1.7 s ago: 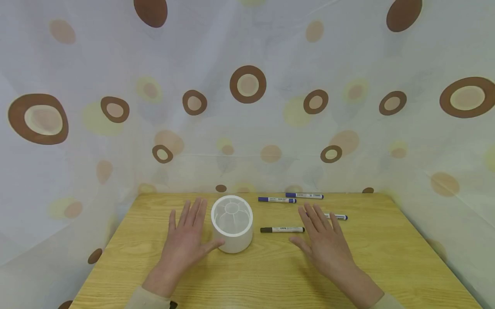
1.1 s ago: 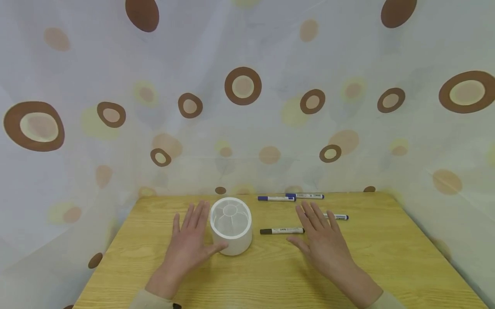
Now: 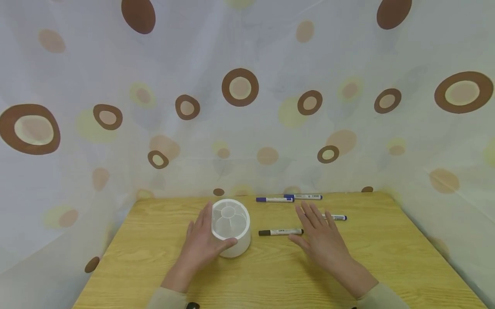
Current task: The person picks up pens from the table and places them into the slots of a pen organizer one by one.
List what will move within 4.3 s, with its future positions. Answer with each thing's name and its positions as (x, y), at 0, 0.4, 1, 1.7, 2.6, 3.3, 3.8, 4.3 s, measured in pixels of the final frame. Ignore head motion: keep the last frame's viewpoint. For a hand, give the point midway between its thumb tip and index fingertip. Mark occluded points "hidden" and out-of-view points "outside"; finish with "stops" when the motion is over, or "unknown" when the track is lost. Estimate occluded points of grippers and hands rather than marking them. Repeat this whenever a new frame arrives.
white marker with black cap: (281, 232) (281, 232) (281, 232) (281, 232) (280, 233) (281, 226) (276, 204) (262, 189)
left hand: (230, 218) (232, 217) (236, 216) (239, 214) stops
right hand: (297, 219) (300, 220) (300, 225) (300, 224) (302, 232) (301, 218) (298, 196) (286, 180)

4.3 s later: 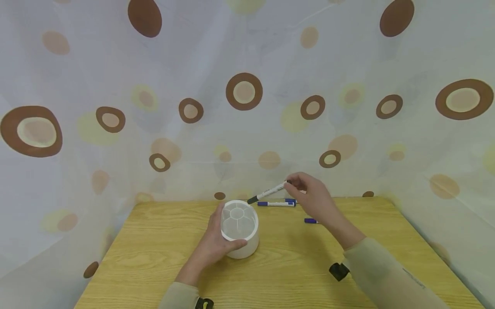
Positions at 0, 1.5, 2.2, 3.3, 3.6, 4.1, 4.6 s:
white marker with black cap: (268, 192) (239, 200) (227, 207) stops
right hand: (289, 183) (252, 188) (253, 189) (281, 193) (288, 197) (294, 201) (295, 203)

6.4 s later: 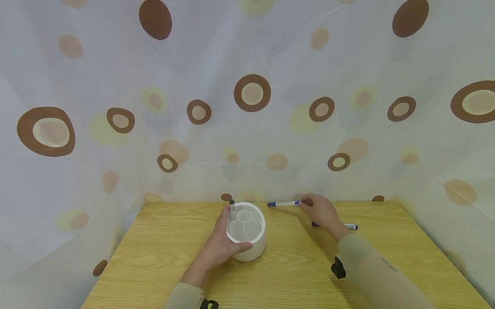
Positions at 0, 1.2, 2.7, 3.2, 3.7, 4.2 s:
white marker with blue cap: (285, 203) (279, 193) (262, 198) (247, 204) stops
right hand: (303, 201) (297, 184) (275, 186) (276, 187) (290, 188) (305, 189)

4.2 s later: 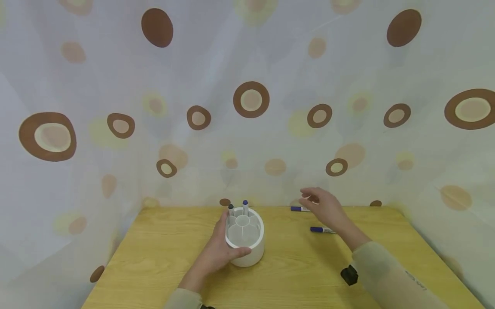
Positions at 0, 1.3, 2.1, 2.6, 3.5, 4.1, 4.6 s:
white marker with blue cap: (302, 209) (302, 209) (314, 208) (312, 209) (311, 212) (310, 208) (312, 203)
right hand: (303, 194) (330, 203) (328, 207) (327, 208) (329, 216) (328, 211) (326, 198)

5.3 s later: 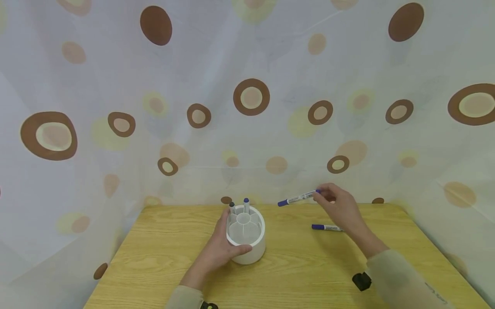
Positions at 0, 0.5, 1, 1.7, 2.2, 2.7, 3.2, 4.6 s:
white marker with blue cap: (299, 197) (290, 200) (280, 206) (273, 212) (270, 215) (260, 216) stops
right hand: (317, 191) (308, 192) (297, 195) (287, 201) (281, 203) (277, 202) (283, 202) (329, 212)

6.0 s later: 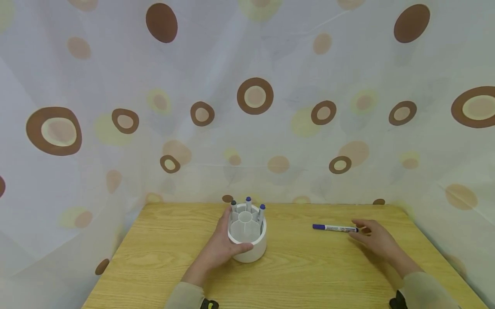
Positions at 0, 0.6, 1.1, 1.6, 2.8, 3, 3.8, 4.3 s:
white marker with blue cap: (336, 228) (336, 228) (333, 231) (330, 228) (309, 213) (305, 213) (296, 211) (283, 214)
right hand: (352, 224) (352, 226) (354, 231) (354, 227) (338, 207) (335, 206) (321, 204) (310, 207)

